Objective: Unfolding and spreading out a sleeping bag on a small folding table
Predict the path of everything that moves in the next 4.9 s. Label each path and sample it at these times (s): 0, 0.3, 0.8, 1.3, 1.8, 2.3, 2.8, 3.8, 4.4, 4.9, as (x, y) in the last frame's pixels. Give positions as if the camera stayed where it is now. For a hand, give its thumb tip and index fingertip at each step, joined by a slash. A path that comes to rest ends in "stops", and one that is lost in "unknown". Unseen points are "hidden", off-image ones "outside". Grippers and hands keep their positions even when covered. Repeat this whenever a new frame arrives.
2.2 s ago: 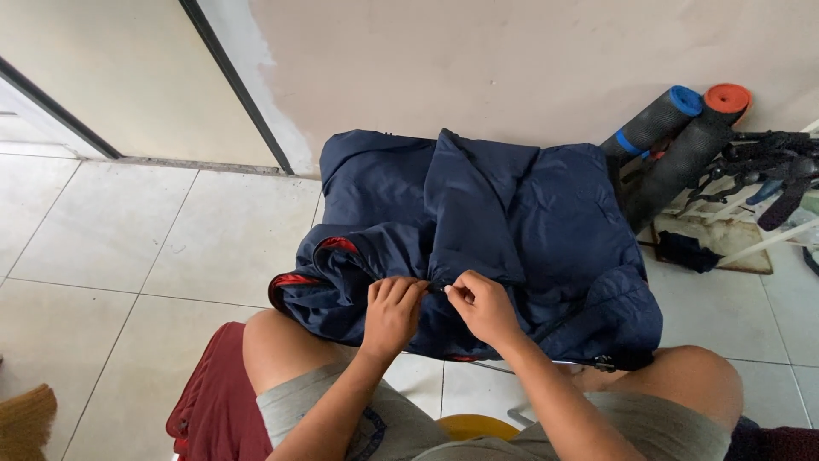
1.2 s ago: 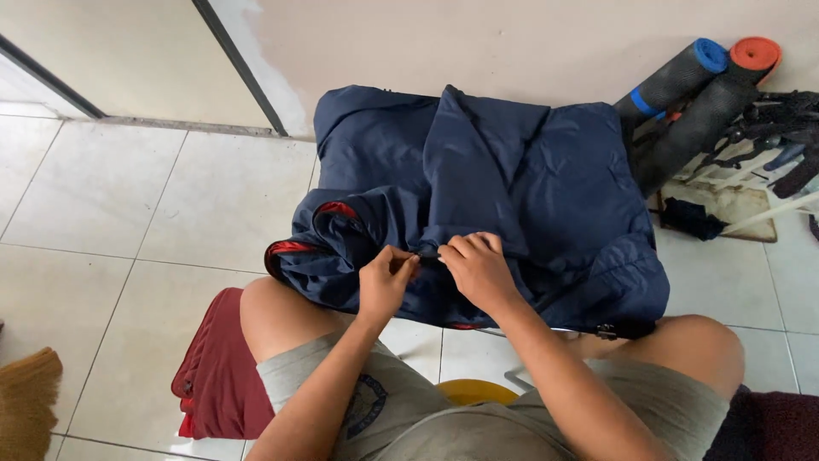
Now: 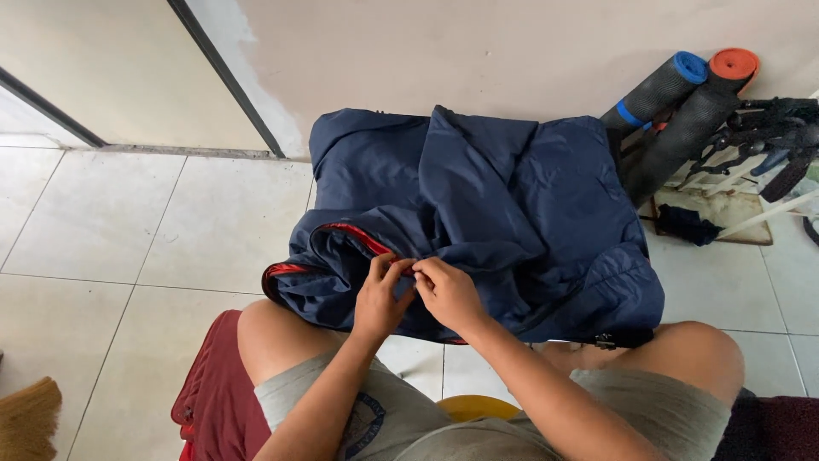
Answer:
left hand: (409, 287)/(410, 263) (374, 262)/(378, 261) (333, 255)/(336, 262) (431, 292)/(421, 262) (428, 295)/(427, 291) (324, 293)/(323, 284) (161, 284)/(163, 283) (352, 271)/(345, 244) (458, 266)/(450, 262) (475, 214)/(466, 219)
right hand: (418, 273)/(415, 272) (453, 272)/(446, 272) (537, 250)/(535, 244) (464, 273)/(460, 264) (456, 244)/(450, 236) (498, 200)/(495, 196) (504, 204)/(503, 199) (510, 277)/(509, 272) (451, 272)/(439, 280) (511, 239)/(498, 244)

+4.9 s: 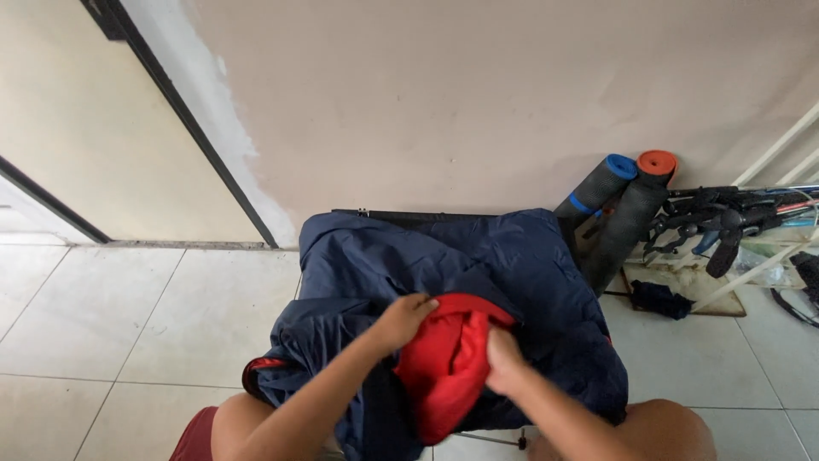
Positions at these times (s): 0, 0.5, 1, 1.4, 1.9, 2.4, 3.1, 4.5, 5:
navy sleeping bag with red lining: (442, 320) (463, 316) (454, 324) (456, 311) (449, 315) (449, 316) (446, 324) stops
left hand: (441, 297)/(436, 301) (347, 250)/(329, 222) (388, 364)/(401, 340) (262, 245)/(289, 222) (418, 376)/(403, 329) (394, 332)/(407, 329) (369, 356)/(336, 300) (336, 429)/(353, 406) (429, 366)/(437, 352)
right hand: (478, 319)/(469, 323) (592, 252)/(611, 244) (506, 363)/(508, 353) (619, 258)/(609, 248) (492, 350)/(497, 305) (492, 321)/(479, 302) (560, 324)/(559, 295) (544, 341)/(524, 319) (472, 302)/(473, 303)

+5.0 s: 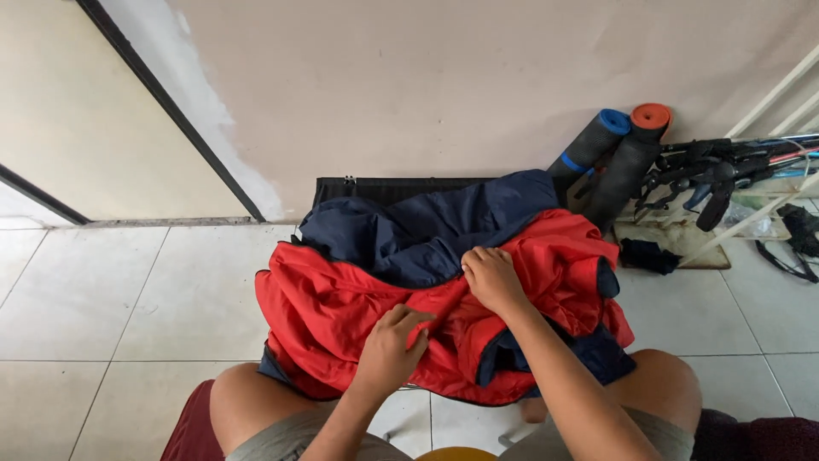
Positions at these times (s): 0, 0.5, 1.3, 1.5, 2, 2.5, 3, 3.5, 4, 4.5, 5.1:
navy sleeping bag with red lining: (445, 292) (447, 290) (445, 279) (445, 279) (445, 283) (444, 284) (444, 285) (450, 282) (454, 286) (426, 281) (446, 276)
left hand: (424, 332)/(432, 318) (421, 335)/(426, 325) (446, 313)/(449, 298) (443, 314)/(447, 304) (438, 328)/(436, 318) (446, 326)/(445, 327) (424, 342)/(418, 329) (329, 307)/(304, 295) (274, 252)/(285, 248) (280, 301)/(241, 281) (407, 306)/(408, 276)
right hand: (466, 267)/(467, 268) (463, 263)/(461, 258) (462, 316)/(464, 314) (457, 316)/(460, 309) (458, 320)/(458, 311) (478, 323)/(469, 310) (491, 320)/(489, 285) (517, 329)/(542, 286) (642, 274)/(618, 262) (539, 322)/(574, 289) (428, 325)/(425, 306)

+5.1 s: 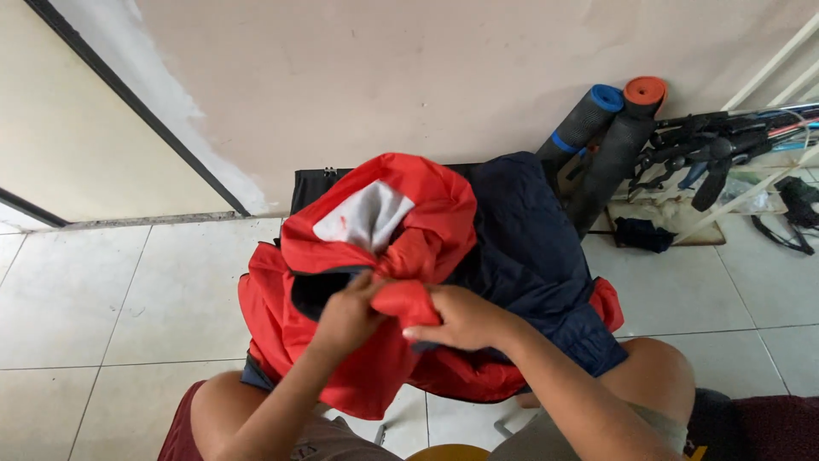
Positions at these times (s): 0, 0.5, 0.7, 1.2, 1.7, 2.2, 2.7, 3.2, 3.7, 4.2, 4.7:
navy sleeping bag with red lining: (429, 279) (387, 280) (406, 287) (401, 234) (409, 275) (419, 276) (422, 278) (402, 255) (419, 267) (416, 270) (438, 269)
left hand: (390, 311)/(390, 279) (191, 304)/(195, 319) (265, 338)/(264, 341) (211, 222)/(206, 227) (305, 321)/(289, 292) (313, 324)/(290, 297) (325, 343)/(310, 302) (218, 279)/(209, 258) (268, 339)/(257, 329) (270, 332)/(263, 333) (236, 301)/(236, 308)
right hand: (408, 336)/(406, 314) (511, 329)/(515, 287) (509, 328)/(514, 314) (609, 170)/(640, 149) (534, 288)/(538, 287) (653, 300)/(669, 290) (530, 325)/(530, 299) (710, 248)/(716, 231) (591, 316)/(594, 310) (504, 275)/(498, 250) (657, 229)/(659, 209)

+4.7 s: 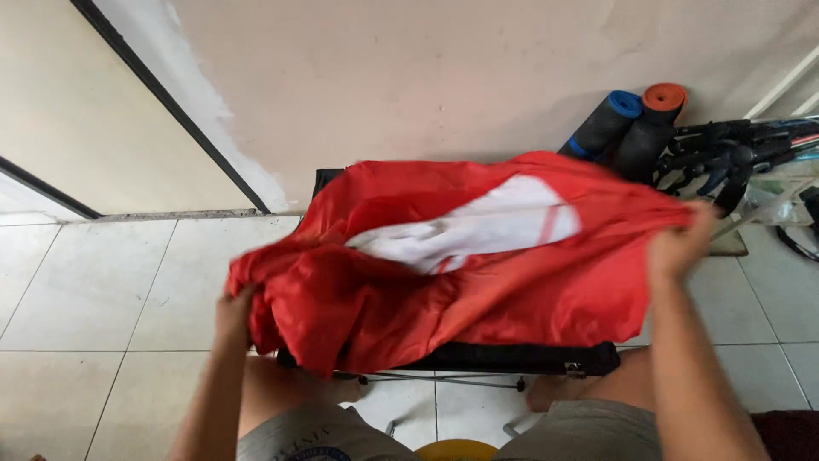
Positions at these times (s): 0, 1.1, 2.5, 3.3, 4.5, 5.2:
navy sleeping bag with red lining: (454, 262) (445, 278) (452, 272) (450, 274) (442, 274) (442, 275)
left hand: (261, 288)/(261, 295) (364, 321)/(368, 281) (251, 259)/(235, 214) (405, 278)/(395, 226) (413, 292)/(402, 222) (403, 311)/(395, 282)
right hand: (674, 229)/(676, 209) (522, 317)/(519, 291) (600, 283)/(609, 259) (451, 274)/(444, 263) (423, 291)/(414, 267) (483, 255)/(478, 243)

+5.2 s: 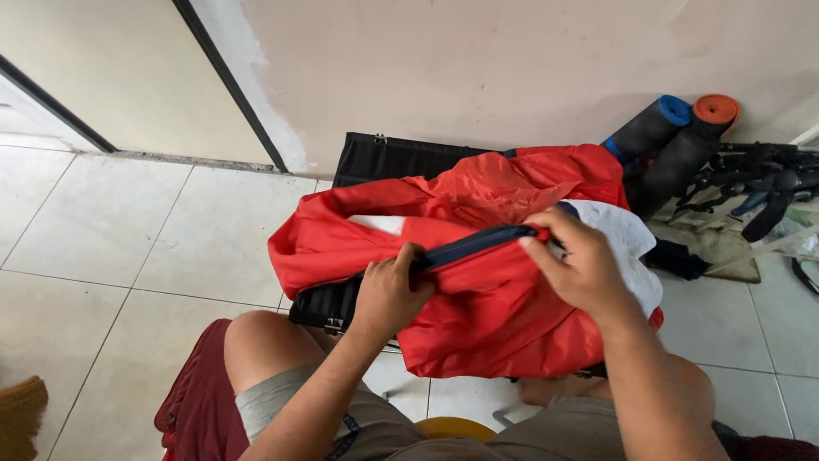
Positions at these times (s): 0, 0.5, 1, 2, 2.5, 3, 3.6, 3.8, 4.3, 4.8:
navy sleeping bag with red lining: (473, 256) (503, 258) (552, 267) (538, 278) (516, 271) (523, 268) (521, 271) (525, 267) (519, 268) (509, 270)
left hand: (424, 286)/(420, 256) (411, 260)/(425, 247) (413, 289)/(418, 277) (426, 327)/(437, 324) (437, 414)/(463, 386) (478, 417)/(495, 373) (483, 354)/(486, 350) (479, 313)/(480, 305) (406, 282)/(401, 241) (386, 282)/(386, 275)
right hand: (523, 241)/(521, 228) (682, 191)/(690, 181) outside/(809, 180) (731, 215)/(740, 217) (648, 297)/(648, 298) (667, 296)/(664, 300) (672, 296)/(662, 302) (675, 301)/(665, 301) (667, 301)/(667, 300) (659, 299)/(657, 300)

